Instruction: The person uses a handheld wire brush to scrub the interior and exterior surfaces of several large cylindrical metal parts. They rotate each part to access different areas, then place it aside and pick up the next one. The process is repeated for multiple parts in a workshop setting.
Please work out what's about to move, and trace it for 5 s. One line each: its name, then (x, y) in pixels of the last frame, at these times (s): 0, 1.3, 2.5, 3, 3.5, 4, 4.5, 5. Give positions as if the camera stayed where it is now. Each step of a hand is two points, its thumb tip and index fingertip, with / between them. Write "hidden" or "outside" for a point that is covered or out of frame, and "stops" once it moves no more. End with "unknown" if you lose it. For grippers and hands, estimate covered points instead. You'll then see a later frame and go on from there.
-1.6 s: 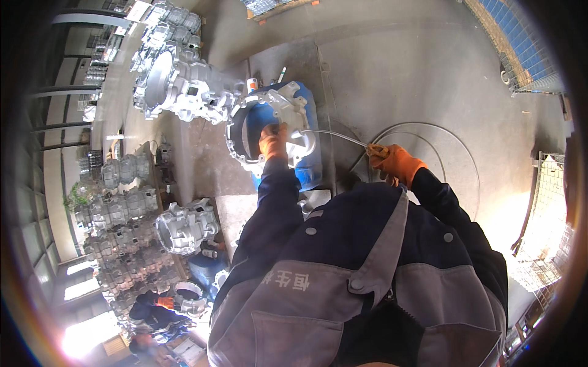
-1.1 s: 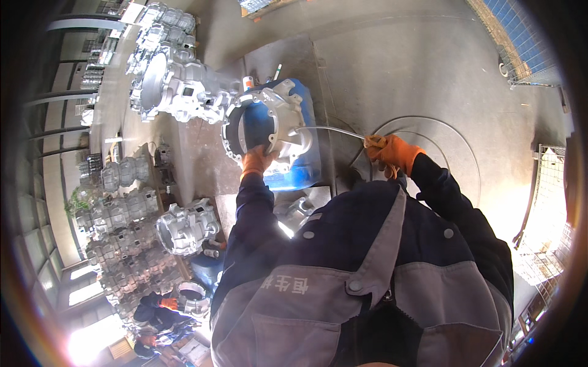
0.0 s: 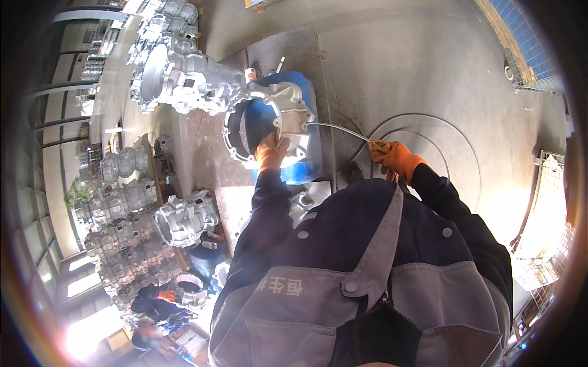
yellow-handled tool with long thin metal wand: (376, 145) (287, 77) (308, 79) (308, 83) (321, 96) (316, 88) (349, 117) (350, 129)
cylindrical cast aluminum housing: (265, 126) (261, 129) (248, 129) (249, 131) (245, 129) (245, 123) (250, 122) (249, 121)
left hand: (287, 140)/(276, 135) (255, 145)/(256, 138) (204, 138)/(214, 126) (202, 130)/(192, 129) (197, 114)/(189, 112) (198, 96)/(188, 100) (197, 92)/(191, 94) (197, 90)/(191, 94)
right hand: (372, 157)/(374, 159) (290, 82)/(300, 73) (312, 91)/(321, 90) (309, 94)/(311, 92) (323, 108)/(326, 107) (317, 99)/(317, 96) (351, 135)/(347, 132) (351, 142)/(351, 142)

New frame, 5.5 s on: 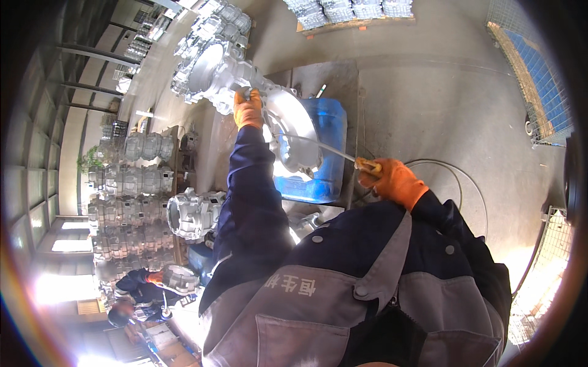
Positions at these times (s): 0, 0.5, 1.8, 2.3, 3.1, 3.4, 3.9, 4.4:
yellow-handled tool with long thin metal wand: (366, 165) (370, 141) (352, 135) (358, 129) (345, 107) (351, 104) (349, 104) (344, 105)
right hand: (364, 178)/(369, 175) (355, 160)/(360, 160) (352, 148)/(354, 153) (356, 148)/(354, 150) (346, 123)/(340, 121) (352, 119)/(347, 117) (346, 115)/(346, 120) (343, 116)/(342, 119)

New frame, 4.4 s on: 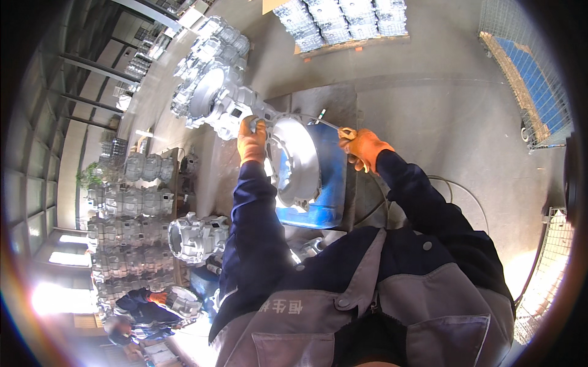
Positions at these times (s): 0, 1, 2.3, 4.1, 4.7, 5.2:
yellow-handled tool with long thin metal wand: (345, 133) (351, 142) (363, 164) (366, 201) (357, 177) (356, 165)
right hand: (344, 144)/(343, 147) (346, 150)/(348, 156) (361, 174)/(364, 176) (366, 214)/(370, 210) (358, 195)/(356, 193) (361, 179)/(358, 179)

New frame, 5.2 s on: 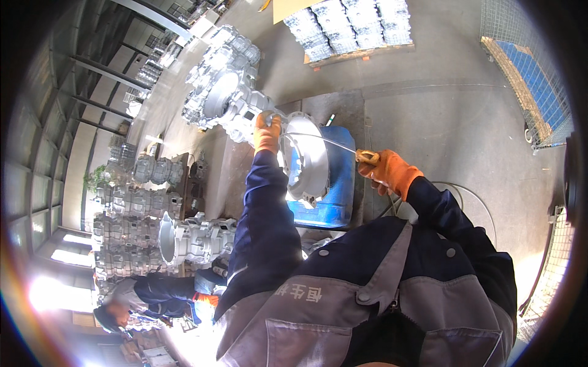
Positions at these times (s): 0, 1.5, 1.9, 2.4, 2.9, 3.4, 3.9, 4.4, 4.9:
yellow-handled tool with long thin metal wand: (365, 156) (360, 133) (359, 130) (362, 131) (360, 130) (367, 138) (367, 143) (365, 142) (376, 166)
right hand: (370, 169)/(366, 169) (364, 146)/(361, 146) (363, 145)/(359, 143) (361, 144)/(358, 145) (363, 146)/(359, 142) (360, 146)/(362, 150) (362, 149)/(362, 152) (361, 150)/(361, 153) (374, 172)/(372, 172)

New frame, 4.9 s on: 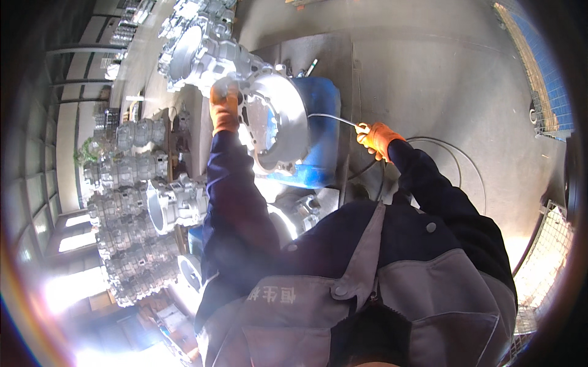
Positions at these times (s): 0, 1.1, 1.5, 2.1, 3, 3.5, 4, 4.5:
yellow-handled tool with long thin metal wand: (362, 128) (374, 108) (385, 66) (404, 78) (310, 14) (337, 148) (319, 156) (389, 158)
cylindrical cast aluminum housing: (273, 122) (269, 125) (272, 126) (164, 64) (183, 62) stops
cylindrical cast aluminum housing: (283, 220) (283, 220) (283, 220) (283, 220) (283, 220) (283, 220) (249, 254) (262, 239)
left hand: (234, 84)/(230, 80) (219, 96)/(222, 89) (246, 118)/(251, 114) (144, 62)/(150, 59) (217, 70)/(205, 72) (338, 244)/(336, 246) (263, 211)/(266, 221) (266, 204)/(265, 204)
right hand: (359, 136)/(357, 134) (371, 117)/(380, 115) (389, 75)/(388, 81) (410, 98)/(399, 93) (314, 25)/(313, 26) (336, 151)/(346, 152) (316, 158)/(330, 161) (390, 163)/(395, 155)

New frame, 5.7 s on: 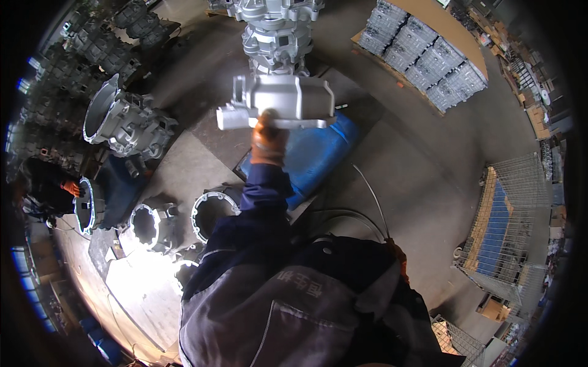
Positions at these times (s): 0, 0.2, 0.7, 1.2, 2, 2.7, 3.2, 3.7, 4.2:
yellow-handled tool with long thin metal wand: (390, 242) (396, 244) (377, 217) (362, 161) (398, 231) (372, 230) (363, 236) (368, 223) (361, 219)
cylindrical cast aluminum housing: (278, 103) (294, 136) (294, 153) (296, 158) (304, 152) (296, 147) (299, 148) (296, 146) (292, 147)
left hand: (281, 118)/(279, 112) (319, 174)/(314, 162) (319, 195)/(322, 188) (305, 196)/(295, 168) (332, 170)/(314, 158) (301, 171)/(294, 154) (305, 166)/(295, 160) (300, 163)/(289, 157) (303, 163)/(290, 155)
right hand: (388, 246)/(383, 247) (390, 245)/(386, 244) (373, 227)/(378, 220) (359, 167)/(372, 170) (389, 238)/(391, 242) (371, 236)/(375, 237) (360, 245)/(365, 245) (361, 230)/(359, 229) (351, 222)/(352, 221)

